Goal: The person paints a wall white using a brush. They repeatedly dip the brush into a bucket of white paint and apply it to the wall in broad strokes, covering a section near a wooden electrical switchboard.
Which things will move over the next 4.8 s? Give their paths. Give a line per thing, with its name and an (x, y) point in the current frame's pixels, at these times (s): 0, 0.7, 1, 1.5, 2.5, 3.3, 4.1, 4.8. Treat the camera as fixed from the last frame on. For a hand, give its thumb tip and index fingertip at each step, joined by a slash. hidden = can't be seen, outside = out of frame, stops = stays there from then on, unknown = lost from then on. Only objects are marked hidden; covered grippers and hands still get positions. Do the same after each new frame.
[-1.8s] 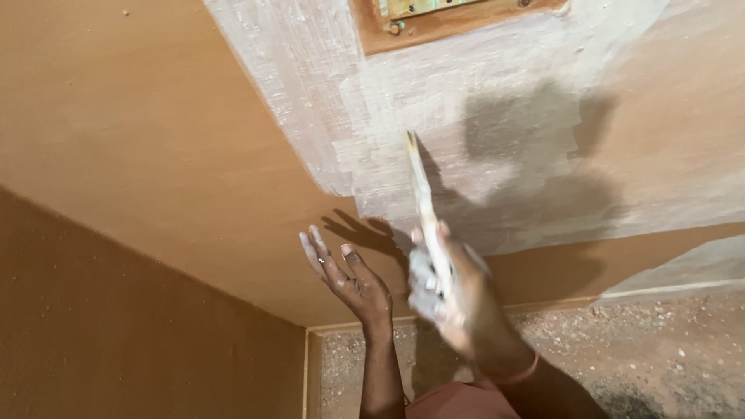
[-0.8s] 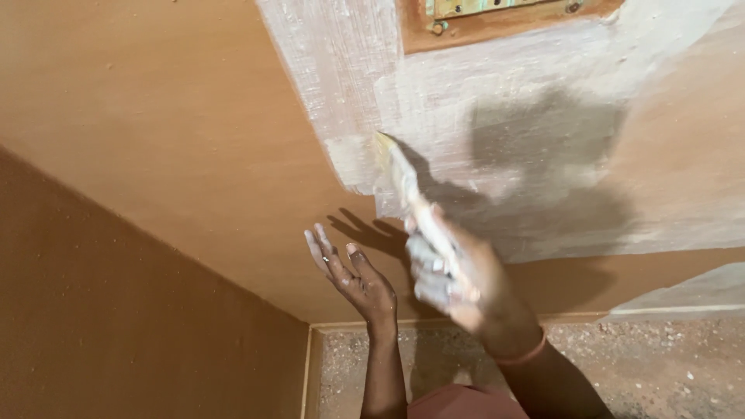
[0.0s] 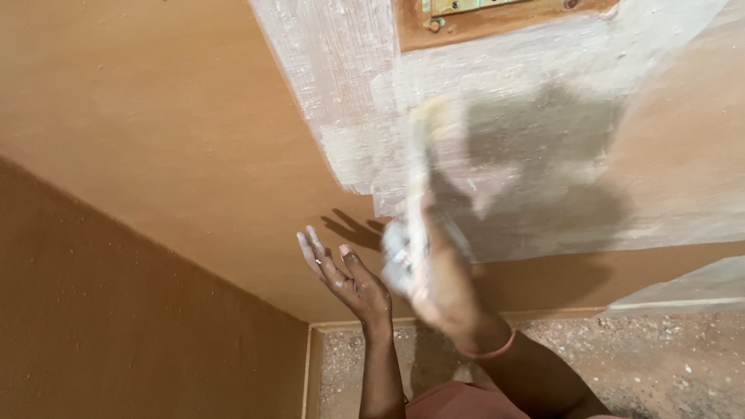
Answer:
white-handled paintbrush: (418, 192) (364, 193) (566, 171) (497, 190) (609, 155) (581, 213) (639, 235) (567, 238)
left hand: (342, 247)/(312, 230) (351, 248)/(322, 229) (351, 244)/(322, 224) (375, 247)/(347, 224) (401, 265)/(364, 246) (400, 261)/(362, 243) (356, 254)/(326, 235) (351, 258)/(320, 240)
right hand: (433, 201)/(401, 213) (405, 209)/(378, 227) (575, 185)/(538, 192) (537, 195)/(501, 205) (642, 167)/(596, 174) (605, 229)/(570, 238) (620, 241)/(598, 240) (563, 254)/(546, 259)

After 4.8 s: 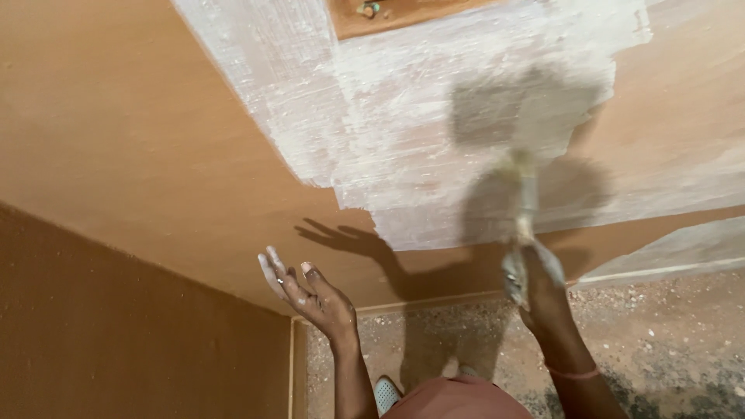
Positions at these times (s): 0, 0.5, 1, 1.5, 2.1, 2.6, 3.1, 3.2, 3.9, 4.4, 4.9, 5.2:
white-handled paintbrush: (524, 225) (461, 239) (366, 260) (337, 244) (384, 235) (334, 263) (334, 261) (365, 246) (367, 221) (360, 227) (494, 182) (460, 201)
left hand: (304, 263)/(271, 247) (311, 262)/(280, 244) (287, 271)/(256, 254) (264, 268)/(233, 252) (258, 268)/(228, 253) (259, 270)/(228, 254) (266, 271)/(237, 254) (266, 272)/(235, 256) (270, 272)/(241, 256) (278, 268)/(250, 251) (287, 270)/(258, 252) (295, 266)/(267, 247)
right hand: (520, 241)/(505, 246) (471, 258)/(456, 267) (383, 265)/(370, 287) (350, 250)/(344, 270) (379, 252)/(368, 267) (344, 270)/(341, 284) (340, 273)/(336, 282) (369, 254)/(361, 264) (390, 227)/(367, 242) (369, 240)/(349, 250) (512, 198)/(487, 209) (457, 219)/(436, 227)

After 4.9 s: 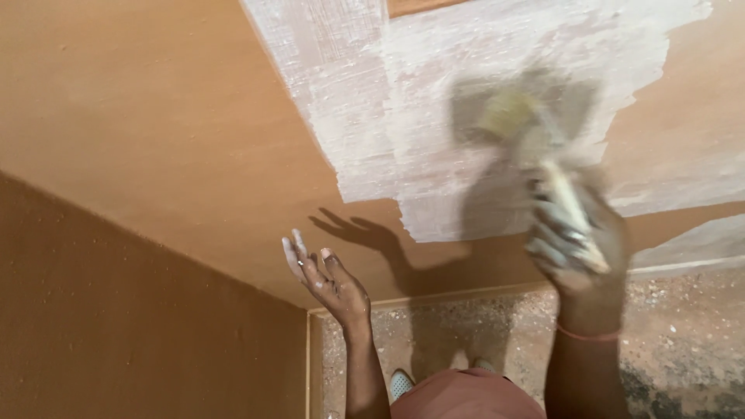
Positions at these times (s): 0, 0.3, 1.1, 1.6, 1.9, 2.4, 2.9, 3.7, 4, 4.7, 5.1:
white-handled paintbrush: (547, 163) (501, 186) (616, 215) (474, 237) (598, 219) (564, 222) (544, 226) (454, 244) (385, 257) (418, 246) (379, 256)
left hand: (325, 252)/(297, 234) (333, 248)/(306, 229) (362, 243)/(333, 225) (376, 247)/(342, 229) (394, 243)/(362, 226) (414, 240)/(380, 222) (406, 242)/(375, 224) (351, 250)/(320, 231) (324, 254)/(292, 234) (305, 254)/(277, 232) (320, 248)/(297, 223)
right hand: (564, 180)/(539, 190) (497, 205)/(474, 213) (589, 230)/(577, 228) (483, 252)/(475, 256) (586, 229)/(578, 232) (565, 236)/(560, 240) (540, 236)/(533, 238) (451, 257)/(441, 248) (390, 275)/(387, 268) (406, 255)/(406, 254) (378, 277)/(384, 264)

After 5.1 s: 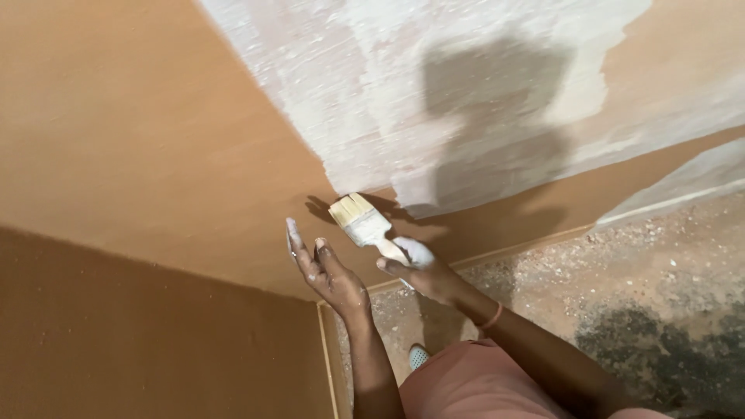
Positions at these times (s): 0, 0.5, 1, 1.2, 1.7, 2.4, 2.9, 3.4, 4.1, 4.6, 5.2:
white-handled paintbrush: (378, 240) (493, 208) (529, 198) (439, 223) (500, 209) (474, 209) (561, 188) (591, 172) (583, 165) (619, 130) (543, 159)
left hand: (319, 243)/(291, 222) (351, 235)/(326, 215) (353, 238)/(328, 217) (348, 239)/(322, 219) (335, 245)/(309, 225) (350, 238)/(325, 219) (387, 226)/(362, 206) (407, 238)/(379, 217) (429, 244)/(399, 227) (430, 249)/(401, 231) (422, 245)/(393, 226)
right hand: (382, 261)/(385, 247) (488, 231)/(498, 226) (522, 216)/(523, 210) (452, 250)/(449, 239) (496, 233)/(497, 223) (487, 229)/(478, 222) (571, 207)/(562, 209) (596, 192)/(589, 191) (595, 199)/(580, 189) (625, 159)/(612, 157) (566, 183)/(556, 177)

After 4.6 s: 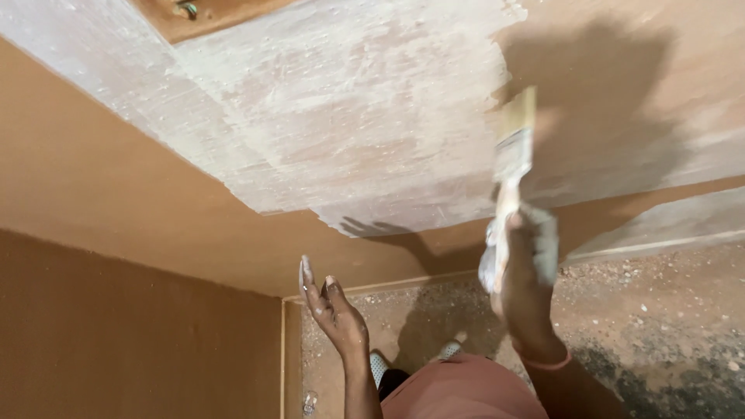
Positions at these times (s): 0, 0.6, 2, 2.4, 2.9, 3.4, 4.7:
white-handled paintbrush: (509, 189) (446, 205) (501, 384) outside outside hidden outside
left hand: (330, 280)/(305, 258) (325, 274)/(301, 251) (427, 324)/(426, 290) outside outside outside outside
right hand: (509, 220)/(503, 215) (462, 233)/(459, 224) (486, 410)/(488, 408) outside outside outside outside

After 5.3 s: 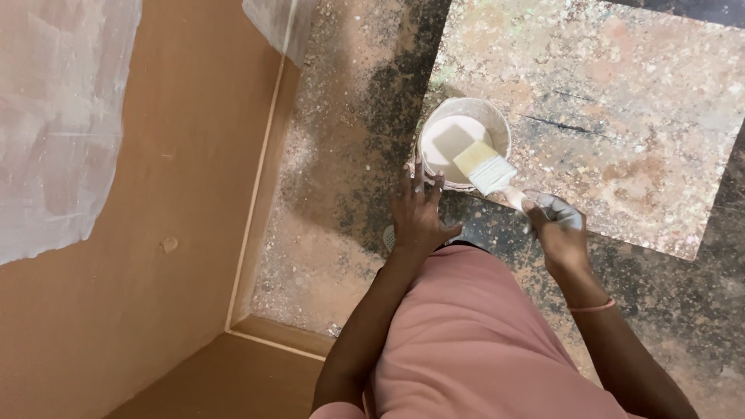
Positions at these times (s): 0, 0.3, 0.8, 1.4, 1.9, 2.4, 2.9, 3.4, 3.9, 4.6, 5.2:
white-handled paintbrush: (504, 187) (503, 191) (502, 196) (517, 210) (498, 196) (517, 214) (499, 191) (517, 213) (510, 205) (317, 199) (194, 363)
left hand: (463, 225)/(439, 174) (463, 223)/(439, 174) (458, 230)/(436, 173) (458, 230)/(436, 170) (456, 228)/(434, 167) (455, 227)/(434, 167) (456, 228)/(434, 169) (453, 228)/(432, 171) (448, 220)/(430, 170) (270, 265)/(213, 272) outside
right hand: (527, 207)/(523, 201) (521, 209)/(524, 196) (511, 213)/(519, 216) (533, 233)/(537, 222) (514, 208)/(506, 218) (533, 226)/(528, 234) (511, 219)/(516, 210) (531, 244)/(526, 228) (529, 231)/(526, 216) (347, 218)/(348, 219) (217, 377)/(221, 366)

